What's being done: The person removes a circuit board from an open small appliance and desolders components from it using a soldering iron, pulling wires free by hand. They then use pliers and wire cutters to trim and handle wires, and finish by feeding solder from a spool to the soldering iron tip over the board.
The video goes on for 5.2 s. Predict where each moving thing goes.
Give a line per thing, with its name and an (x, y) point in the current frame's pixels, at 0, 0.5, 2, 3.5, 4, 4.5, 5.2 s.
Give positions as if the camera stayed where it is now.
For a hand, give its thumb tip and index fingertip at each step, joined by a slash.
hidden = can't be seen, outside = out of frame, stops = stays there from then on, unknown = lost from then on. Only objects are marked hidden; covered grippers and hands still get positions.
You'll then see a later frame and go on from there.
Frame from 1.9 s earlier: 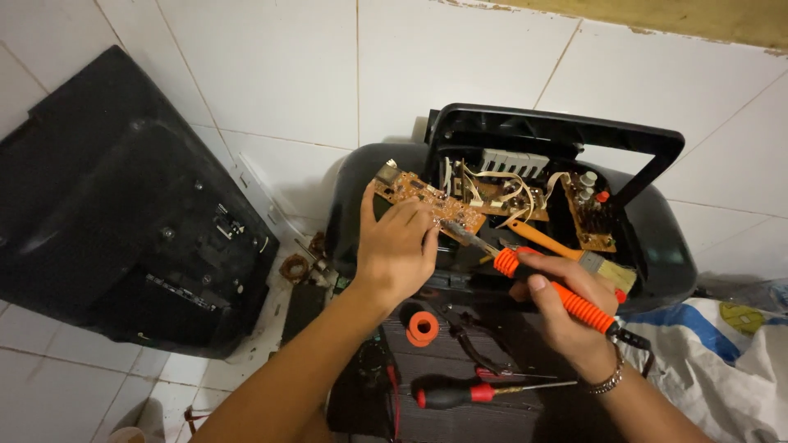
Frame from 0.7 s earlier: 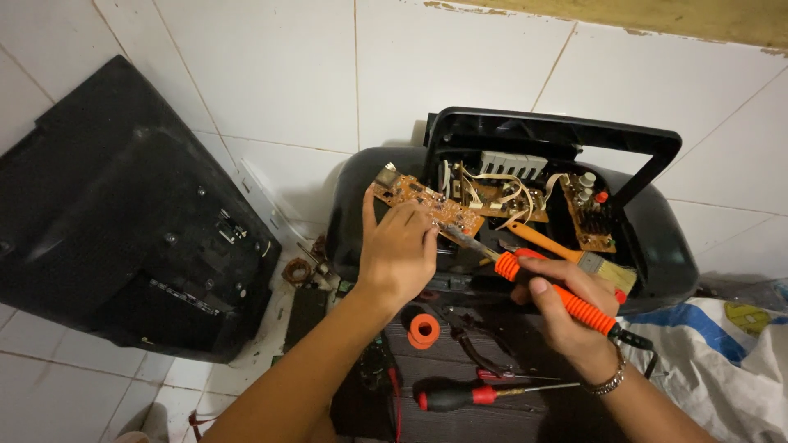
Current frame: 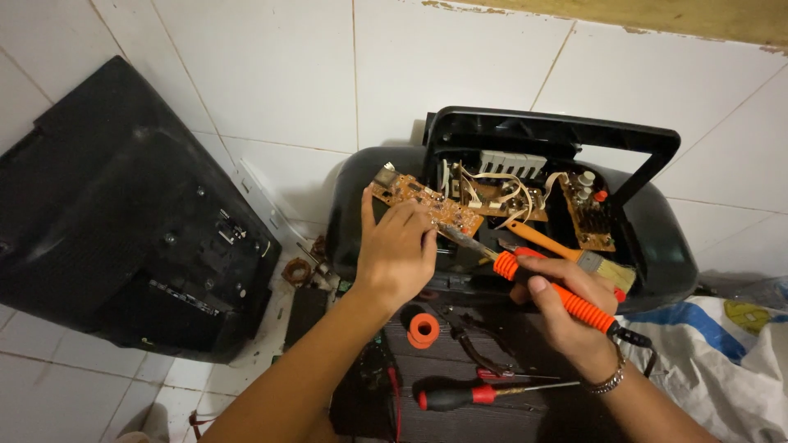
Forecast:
orange soldering iron: (543, 285) (543, 287) (551, 285) (653, 292) (502, 266) (499, 268) hidden
long brown circuit board with metal port: (425, 206) (425, 206) (425, 206) (117, 192) (112, 210) (109, 226) (390, 165)
left hand: (431, 230)/(428, 232) (431, 229)/(430, 231) (431, 230)/(429, 230) (136, 226)/(132, 241) unknown
right hand: (531, 279)/(525, 265) (531, 279)/(524, 262) (541, 277)/(537, 259) (633, 283)/(652, 285) (515, 261)/(505, 265) (512, 263)/(499, 268) (704, 308)/(702, 295)

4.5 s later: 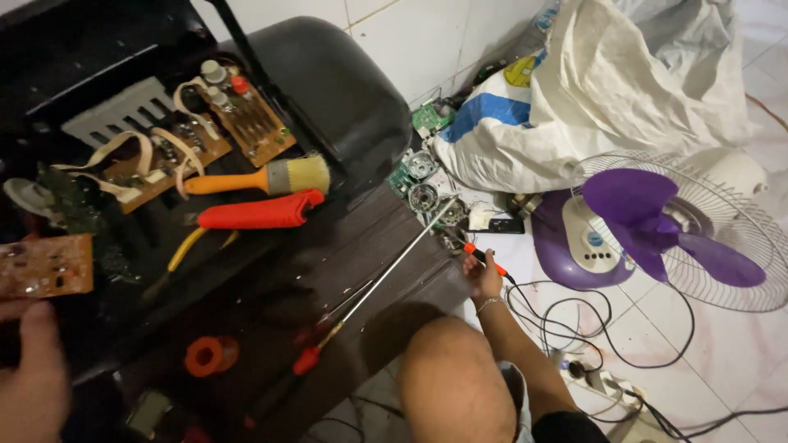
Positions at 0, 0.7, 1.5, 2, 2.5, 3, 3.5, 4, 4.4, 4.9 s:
long brown circuit board with metal port: (39, 267) (322, 175) (381, 206) (383, 209) (385, 212) (389, 211) (387, 212) (387, 208) (389, 205) (396, 204)
yellow-handled pliers: (191, 250) (191, 250) (441, 261) (443, 259) (456, 236) (482, 216) (425, 252) (414, 253) (419, 244) (449, 258)
left hand: (40, 315)/(38, 315) (331, 207)/(325, 202) (388, 222)/(382, 225) (389, 226)/(384, 228) (392, 227)/(390, 227) (395, 225)/(390, 223) (397, 219)/(389, 221) (395, 210)/(386, 209) stops
right hand: (492, 250)/(480, 256) (666, 289)/(664, 276) (462, 252)/(455, 239) (467, 241)/(472, 240) (486, 219)/(479, 209) (512, 205)/(512, 218) (444, 256)/(457, 255) (441, 244)/(447, 236) (437, 243)/(439, 233) (442, 249)/(444, 248)

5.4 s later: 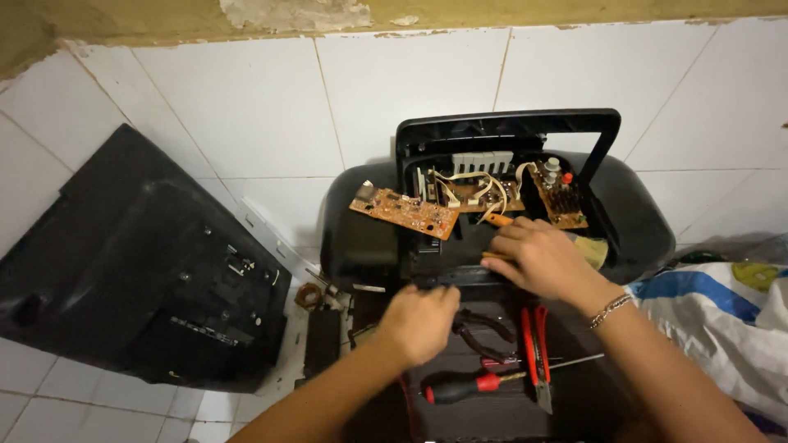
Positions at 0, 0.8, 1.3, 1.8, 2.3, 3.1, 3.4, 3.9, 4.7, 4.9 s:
dark-handled wire cutters: (480, 331) (480, 331) (480, 331) (480, 331) (480, 331) (476, 325) (504, 291) (480, 241) (470, 243) (470, 243)
left hand: (446, 310)/(449, 303) (439, 246)/(453, 261) (444, 249)/(451, 256) (488, 253)/(490, 254) (491, 255)/(487, 259) (436, 230)/(428, 231) (436, 237)/(429, 235) (459, 265)/(453, 274) (453, 257)/(456, 261) (450, 260)/(452, 265)
right hand: (487, 264)/(502, 256) (475, 273)/(468, 245) (518, 239)/(512, 237) (512, 259)/(501, 256) (537, 242)/(530, 234) (488, 366)/(487, 340) (547, 308)/(525, 292) (506, 245)/(495, 240) (555, 336)/(516, 330) (538, 347)/(510, 341)

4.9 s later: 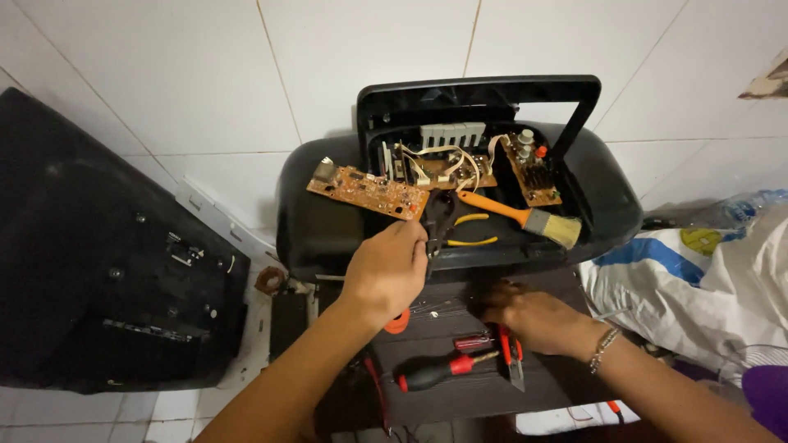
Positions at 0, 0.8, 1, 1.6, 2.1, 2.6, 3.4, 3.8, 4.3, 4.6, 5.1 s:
red utility knife: (511, 348) (508, 340) (494, 328) (521, 252) (494, 275) (488, 280) (489, 286) (492, 285) (486, 288) stops
left hand: (419, 239)/(422, 244) (423, 253)/(420, 263) (423, 253)/(421, 264) (423, 248)/(426, 255) (425, 254)/(423, 256) (421, 250)/(421, 260) (426, 258)/(424, 270) (428, 263)/(426, 272) stops
right hand: (511, 324)/(482, 319) (521, 319)/(503, 314) (525, 316)/(499, 301) (515, 273)/(512, 252) (473, 281)/(448, 238) (471, 285)/(447, 249) (476, 293)/(449, 254) (476, 296)/(452, 248) (475, 299)/(448, 257) (486, 290)/(461, 251) (465, 285)/(450, 255)

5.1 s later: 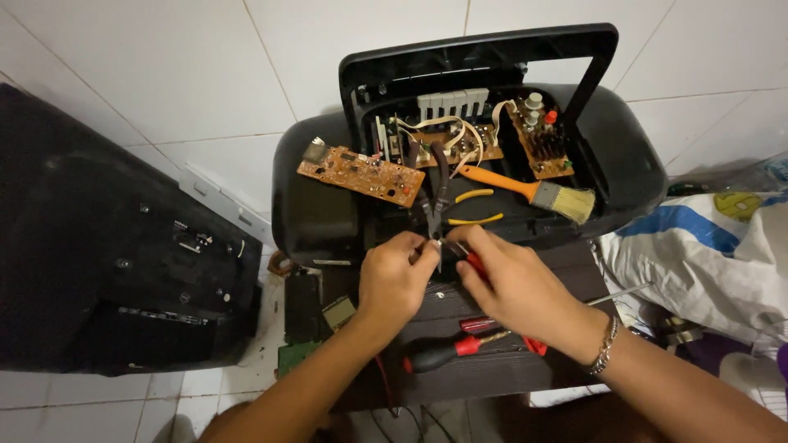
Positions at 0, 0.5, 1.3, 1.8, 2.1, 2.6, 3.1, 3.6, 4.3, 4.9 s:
red utility knife: (478, 268) (486, 254) (482, 255) (474, 263) (479, 262) (478, 257) (471, 262) (474, 262) (472, 253) (469, 259)
right hand: (464, 268)/(448, 237) (477, 255)/(467, 232) (471, 260)/(462, 235) (461, 270)/(451, 246) (467, 267)/(456, 239) (470, 263)/(462, 238) (461, 271)/(451, 245) stops

